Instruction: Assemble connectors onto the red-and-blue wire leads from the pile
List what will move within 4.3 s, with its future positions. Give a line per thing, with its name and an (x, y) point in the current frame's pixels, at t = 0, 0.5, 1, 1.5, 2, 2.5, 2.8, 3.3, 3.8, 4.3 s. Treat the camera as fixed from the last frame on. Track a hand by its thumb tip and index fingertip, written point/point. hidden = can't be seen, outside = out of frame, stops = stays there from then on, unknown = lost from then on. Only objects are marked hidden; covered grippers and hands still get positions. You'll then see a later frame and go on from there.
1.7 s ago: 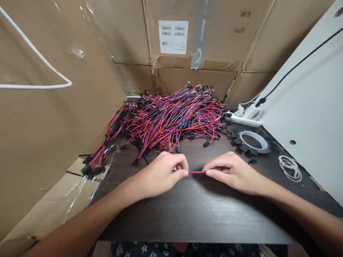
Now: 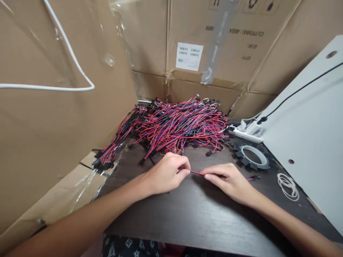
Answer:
red-and-blue wire lead with black connectors: (202, 174) (192, 171) (195, 173) (187, 185) (187, 189) (190, 187) (191, 189) (193, 184) (192, 180) (192, 177)
left hand: (187, 170)/(188, 176) (185, 169)/(187, 173) (187, 174)/(189, 177) (189, 182)/(187, 187) (192, 195)/(183, 195) (194, 193)/(184, 191) (192, 195)/(186, 194) (184, 185)/(187, 187) (186, 181)/(186, 183) (189, 177)/(188, 182)
right hand: (204, 175)/(199, 178) (193, 171)/(190, 178) (192, 174)/(189, 181) (187, 183)/(187, 193) (187, 187)/(184, 197) (191, 186)/(189, 196) (193, 187)/(191, 196) (192, 184)/(193, 192) (193, 180)/(190, 186) (194, 176)/(192, 183)

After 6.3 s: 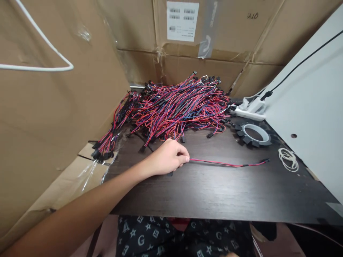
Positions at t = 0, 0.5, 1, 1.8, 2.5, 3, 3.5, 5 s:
red-and-blue wire lead with black connectors: (212, 163) (211, 165) (205, 158) (204, 158) (204, 165) (205, 168) (203, 167) (202, 166)
small black tape piece with pale sticky side: hidden (202, 162) (186, 153) (189, 150) (190, 158) (191, 162) (190, 159) (187, 159)
left hand: (188, 159)/(187, 167) (186, 161)/(187, 169) (179, 154)/(178, 164) (183, 156)/(180, 164) (185, 160)/(181, 170) (184, 161)/(182, 171) (184, 162)/(179, 171) (183, 163)/(182, 170)

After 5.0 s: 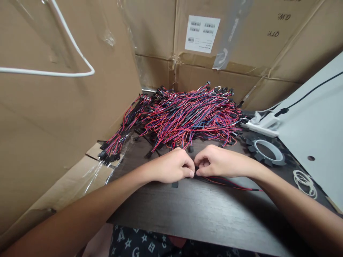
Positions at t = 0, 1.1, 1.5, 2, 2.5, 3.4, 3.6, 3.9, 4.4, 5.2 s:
red-and-blue wire lead with black connectors: (212, 181) (207, 152) (207, 150) (208, 147) (206, 147) (203, 150) (203, 151) stops
small black tape piece with pale sticky side: (196, 171) (195, 150) (195, 149) (195, 147) (194, 148) (194, 154) (194, 154) stops
left hand: (191, 174)/(190, 182) (193, 155)/(191, 161) (193, 153)/(191, 158) (193, 151)/(189, 157) (192, 150)/(190, 156) (194, 153)/(195, 154) (193, 155)/(195, 156) (198, 158)/(194, 159) (196, 159)/(192, 162) (196, 159)/(192, 163)
right hand: (200, 173)/(202, 177) (201, 156)/(201, 159) (202, 152)/(202, 157) (201, 151)/(201, 150) (198, 151)/(198, 153) (197, 153)/(199, 155) (198, 154)/(198, 155) (197, 154)/(198, 156) stops

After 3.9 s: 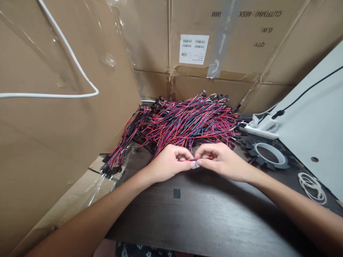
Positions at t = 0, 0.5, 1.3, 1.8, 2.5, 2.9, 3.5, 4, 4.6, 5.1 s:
red-and-blue wire lead with black connectors: (205, 159) (205, 161) (204, 161) (206, 155) (205, 154) (199, 158) (196, 160) (196, 159) (201, 159) (204, 158)
left hand: (198, 166)/(195, 167) (196, 167)/(193, 170) (197, 168)/(193, 172) (198, 166)/(192, 168) (199, 163)/(193, 160) (198, 164)/(193, 164) (195, 166)/(192, 165) (192, 160)/(191, 164) (189, 162)/(190, 166) (192, 163)/(191, 167)
right hand: (197, 163)/(199, 165) (199, 165)/(198, 166) (199, 165)/(199, 167) (196, 160)/(198, 164) (196, 155)/(196, 160) (199, 159)/(198, 162) stops

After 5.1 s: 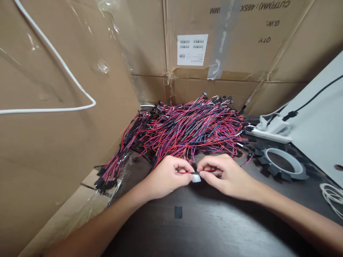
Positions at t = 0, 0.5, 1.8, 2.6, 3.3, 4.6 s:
red-and-blue wire lead with black connectors: (208, 171) (204, 172) (196, 174) (195, 174) (198, 175) (206, 170)
small black tape piece with pale sticky side: (196, 177) (196, 177) (196, 178) (197, 177) (196, 177) (196, 170)
left hand: (195, 177)/(194, 181) (194, 177)/(193, 182) (194, 179)/(198, 182) (191, 177)/(193, 180) (192, 179)/(192, 185) (193, 172)/(194, 170)
right hand: (202, 172)/(200, 177) (199, 174)/(198, 177) (203, 179)/(195, 185) (201, 178)/(194, 182) (197, 173)/(202, 180) (200, 175)/(199, 178)

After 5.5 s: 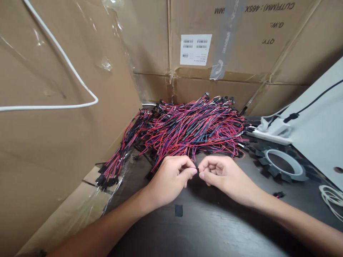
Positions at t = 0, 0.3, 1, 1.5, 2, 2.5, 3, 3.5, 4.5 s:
red-and-blue wire lead with black connectors: (204, 171) (203, 173) (204, 176) (205, 184) (208, 175) (207, 174) (201, 174) (206, 173) (198, 175)
small black tape piece with pale sticky side: (197, 170) (197, 172) (196, 171) (194, 182) (197, 172) (197, 171) (194, 171) (199, 173) (195, 179)
left hand: (196, 169)/(194, 178) (196, 170)/(194, 177) (197, 173)/(194, 181) (192, 176)/(196, 170) (197, 179)/(194, 177) (195, 171)/(191, 178) (194, 169)/(196, 169) (198, 175)/(198, 176) (196, 177)/(187, 183)
right hand: (199, 175)/(202, 180) (199, 176)/(203, 184) (202, 180)/(206, 188) (203, 185)/(207, 195) (204, 177)/(205, 184) (201, 176)/(198, 176) (201, 176)/(196, 180) (201, 172)/(201, 179) (202, 182)/(198, 184)

